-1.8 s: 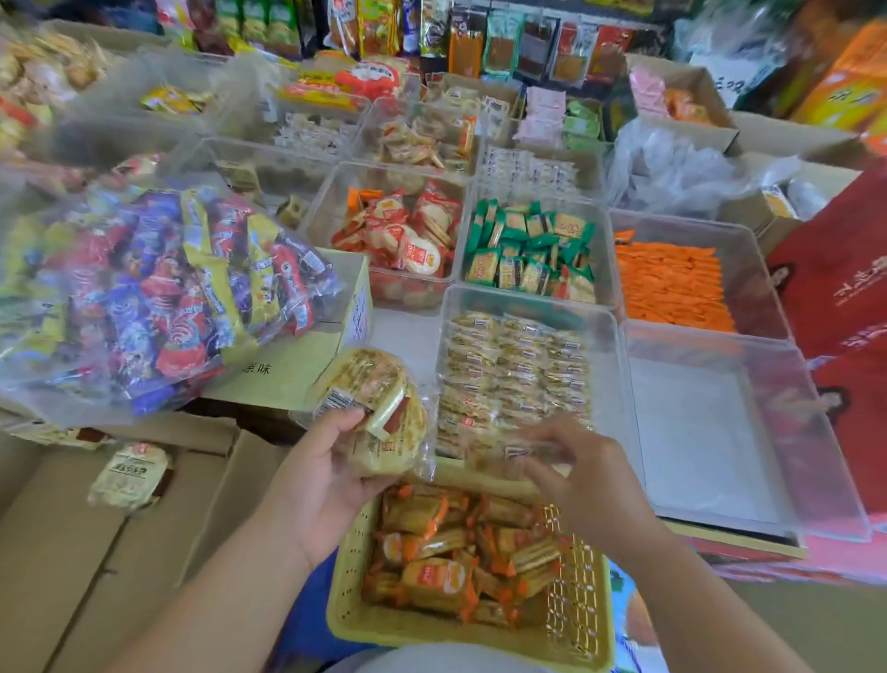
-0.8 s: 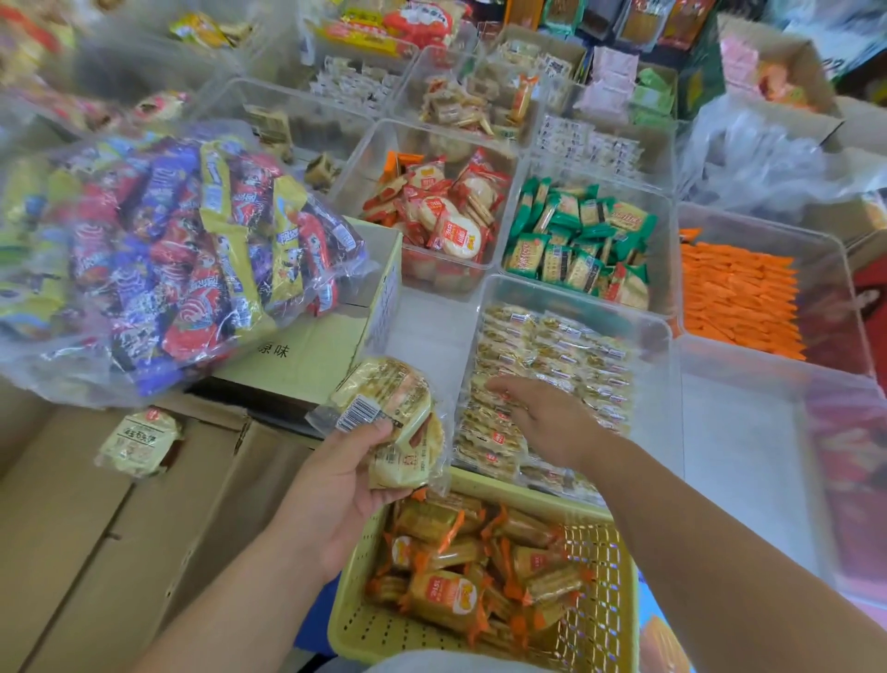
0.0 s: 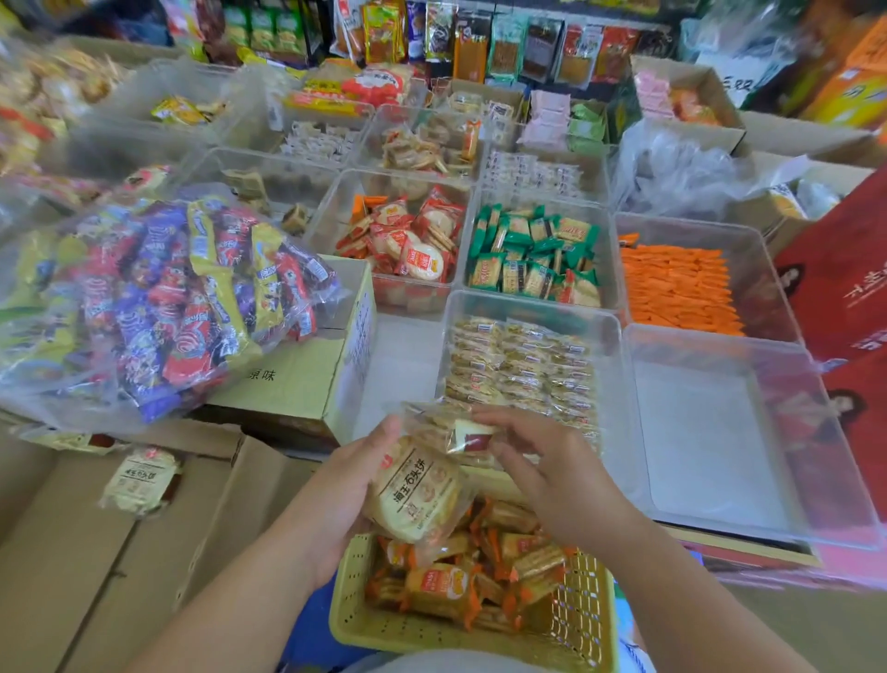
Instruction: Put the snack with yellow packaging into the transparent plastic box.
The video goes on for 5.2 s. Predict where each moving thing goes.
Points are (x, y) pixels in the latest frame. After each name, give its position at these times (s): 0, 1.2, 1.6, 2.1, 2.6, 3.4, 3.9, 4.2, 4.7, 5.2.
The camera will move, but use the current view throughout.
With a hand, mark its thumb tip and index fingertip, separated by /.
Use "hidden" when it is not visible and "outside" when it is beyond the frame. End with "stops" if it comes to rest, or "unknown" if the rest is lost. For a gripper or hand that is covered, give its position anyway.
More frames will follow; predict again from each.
yellow round cracker packet: (455, 432) (466, 459) (455, 403) (508, 356) (461, 371) hidden hidden hidden hidden hidden
yellow round cracker packet: (414, 493) (417, 503) (406, 410) (405, 424) (371, 429) (465, 372) (511, 333) (475, 332) (467, 343) hidden
left hand: (403, 421)/(433, 434) (436, 442)/(442, 441) (452, 415)/(414, 376) (389, 408)/(399, 393) (342, 416)/(353, 403) (458, 368)/(446, 331) (470, 385)/(440, 351) (480, 435)/(425, 375) (469, 426)/(424, 375) (176, 477)/(161, 473)
right hand: (491, 443)/(470, 414) (509, 409)/(493, 399) (433, 437)/(469, 377) (505, 367)/(502, 343) (473, 382)/(456, 359) (455, 420)/(469, 355) (532, 346)/(520, 327) (494, 345)/(483, 347) (470, 367)/(462, 347) (242, 502)/(232, 475)

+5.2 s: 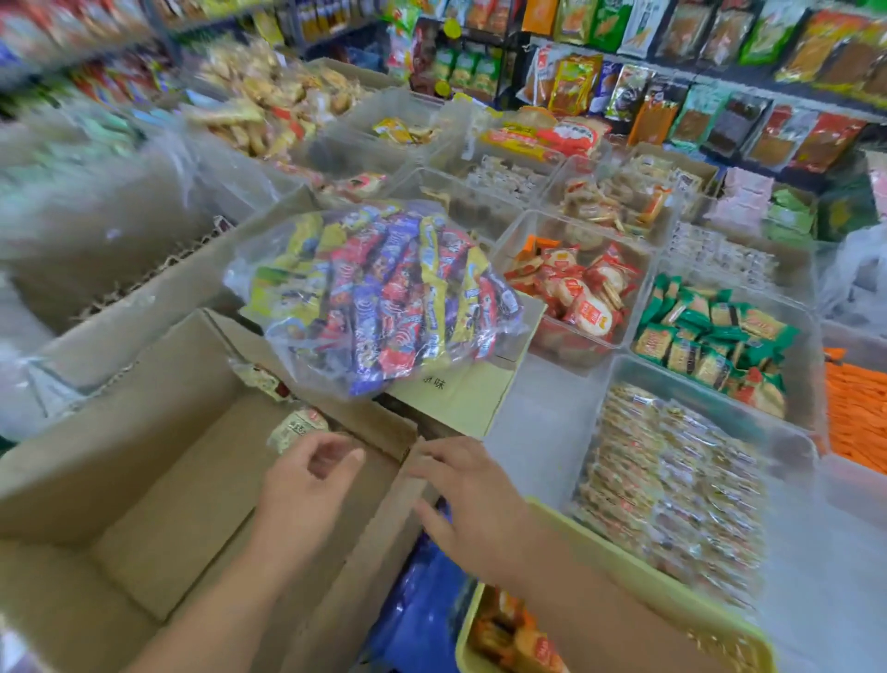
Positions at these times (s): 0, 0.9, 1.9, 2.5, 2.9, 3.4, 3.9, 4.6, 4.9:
yellow round cracker packet: (297, 429) (298, 435) (260, 420) (402, 500) (599, 559) (692, 601) (636, 495) (566, 442) (569, 445)
yellow round cracker packet: (259, 377) (259, 377) (251, 401) (475, 532) (686, 632) (750, 641) (695, 568) (641, 409) (626, 412)
left hand: (363, 453)/(354, 446) (305, 453)/(286, 437) (253, 439)/(242, 426) (408, 513)/(430, 501) (617, 571)/(616, 555) (721, 624)/(701, 589) (667, 510)/(643, 510) (592, 443)/(567, 437) (601, 448)/(569, 442)
right hand: (416, 500)/(408, 470) (359, 479)/(363, 478) (359, 480)/(364, 470) (480, 567)/(496, 477) (691, 659)/(708, 624) (792, 636)/(749, 641) (735, 601)/(709, 534) (647, 410)/(656, 419) (635, 415)/(640, 430)

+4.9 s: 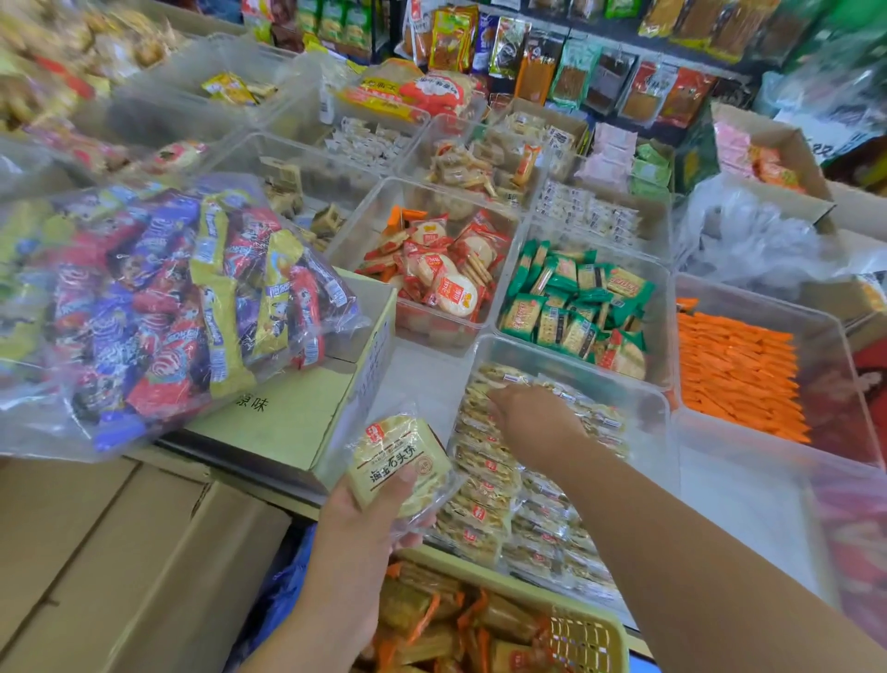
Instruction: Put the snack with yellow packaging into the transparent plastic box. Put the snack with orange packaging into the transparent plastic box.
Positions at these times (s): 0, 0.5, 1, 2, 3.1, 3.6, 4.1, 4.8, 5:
yellow round cracker packet: (398, 465) (420, 455) (570, 454) (487, 379) (503, 384) stops
small bunch of orange-edged biscuit packets: hidden hidden hidden hidden hidden (427, 651) outside (445, 668) outside
left hand: (420, 470)/(404, 457) (436, 473)/(433, 451) (506, 529)/(454, 424) (498, 511)/(427, 424) (427, 568)/(418, 554) outside/(443, 597) outside/(447, 594) outside/(463, 634) outside/(569, 644)
right hand: (495, 402)/(503, 417) (509, 462)/(487, 437) (589, 436)/(577, 439) (477, 374)/(486, 349) (534, 606)/(535, 584) outside/(518, 665) outside/(503, 663) outside outside

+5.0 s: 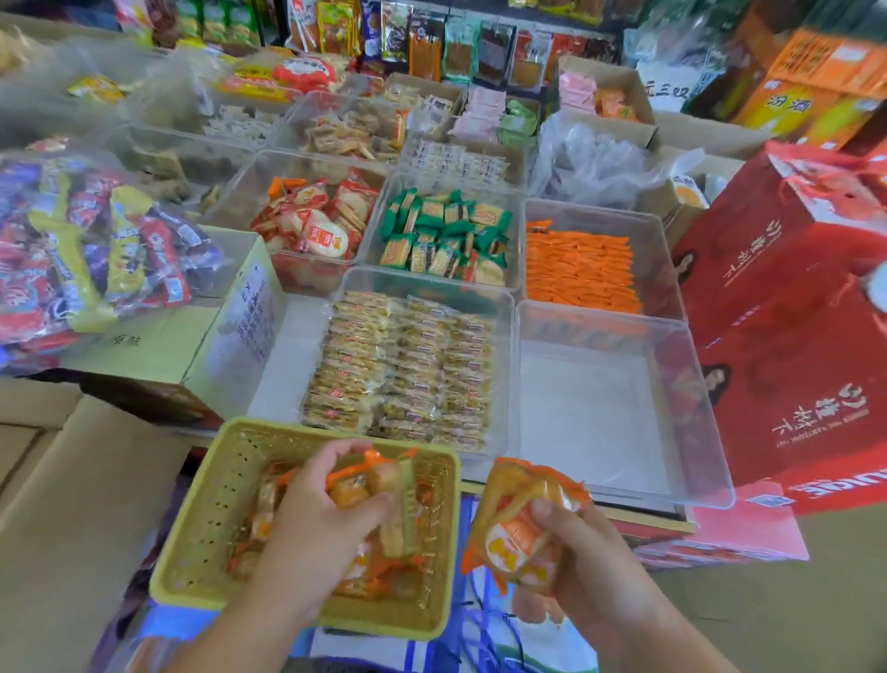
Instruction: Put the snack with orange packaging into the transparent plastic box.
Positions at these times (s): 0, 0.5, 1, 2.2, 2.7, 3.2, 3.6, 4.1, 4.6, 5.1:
bunch of orange-edged biscuit packets: (523, 526) (654, 532) (649, 566) (574, 415) (534, 455) (537, 459) (547, 456) stops
small bunch of orange-edged biscuit packets: (374, 493) (591, 537) (555, 556) (520, 483) (510, 486) (526, 515) (553, 464) (524, 432) (529, 430) (544, 425)
left hand: (397, 497)/(376, 442) (636, 500)/(595, 487) (551, 523)/(529, 512) (554, 455)/(526, 446) (544, 458)/(493, 438) (512, 460)/(510, 459) (545, 414)/(555, 418) (552, 455)/(528, 416) (492, 487)/(491, 457) (326, 564)/(310, 486)
right hand: (516, 516)/(495, 507) (654, 499)/(598, 523) (638, 529)/(592, 523) (563, 414)/(573, 393) (544, 456)/(533, 417) (542, 451)/(531, 411) (565, 451)/(551, 446) (540, 415)/(531, 413) (532, 424)/(518, 406) (449, 505)/(443, 494)

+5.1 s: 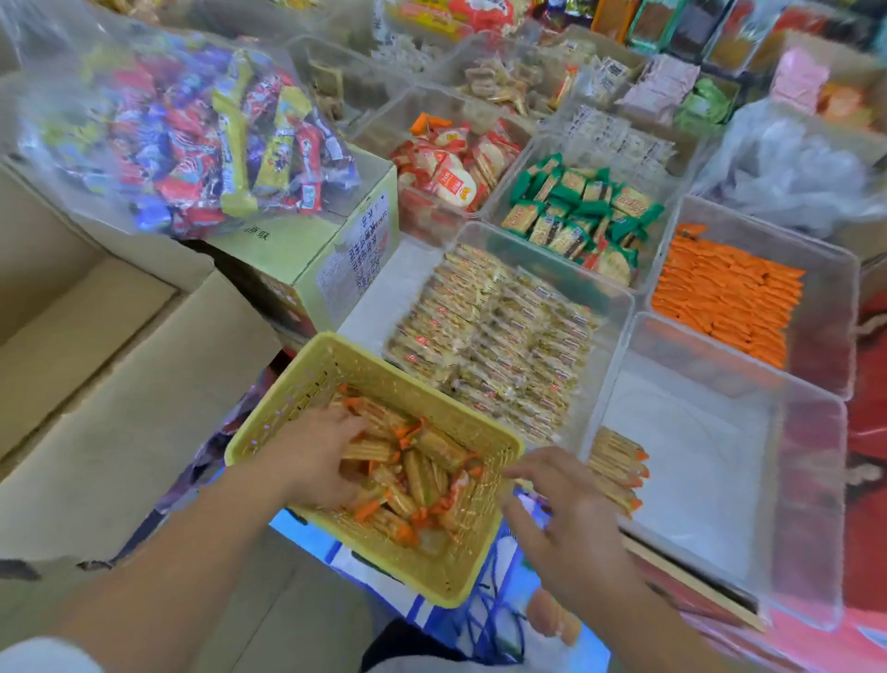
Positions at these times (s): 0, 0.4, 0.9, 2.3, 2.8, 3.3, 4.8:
bunch of orange-edged biscuit packets: (388, 461) (388, 464) (397, 461) (514, 484) (672, 487) (665, 492) (619, 408)
left hand: (366, 494)/(371, 419) (361, 510)/(375, 445) (383, 474)/(388, 430) (491, 461)/(503, 454) (676, 467)/(640, 456) (597, 469)/(565, 443) (630, 511)/(578, 424)
right hand: (502, 492)/(498, 478) (442, 521)/(443, 499) (396, 490)/(422, 475) (552, 484)/(502, 478) (668, 483)/(609, 480) (742, 463)/(646, 436) (609, 418)/(618, 377)

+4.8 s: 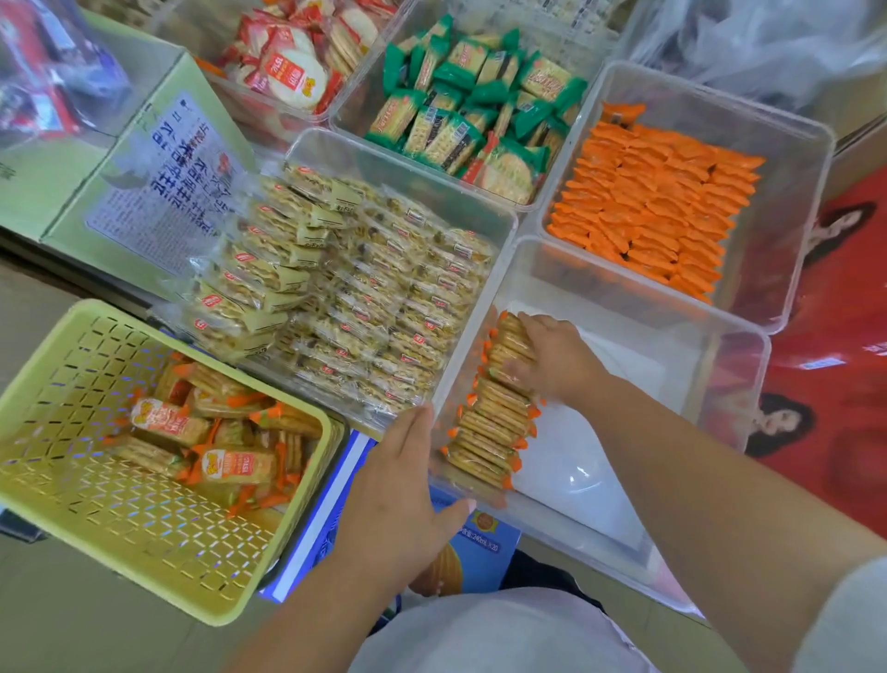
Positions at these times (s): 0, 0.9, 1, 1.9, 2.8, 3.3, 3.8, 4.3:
bunch of orange-edged biscuit packets: (511, 354) (511, 354) (509, 353) (531, 356) stops
orange-edged biscuit packet: hidden hidden hidden (172, 417) (88, 450) (99, 516) (361, 585) (517, 490)
orange-edged biscuit packet: (236, 465) (236, 465) (236, 465) (236, 465) (229, 465) (176, 422) (383, 534) (546, 499)
left hand: (477, 490)/(424, 389) (473, 493)/(428, 389) (473, 492)/(427, 389) (175, 426)/(180, 396) (93, 473)/(90, 450) (112, 542)/(114, 494) (363, 597)/(348, 521) (529, 434)/(538, 425)
right hand: (502, 366)/(520, 315) (505, 389)/(523, 318) (504, 388)/(523, 317) (324, 477)/(343, 437) (237, 501)/(244, 471) (207, 479)/(173, 460) (418, 539)/(375, 522) (525, 515)/(505, 474)

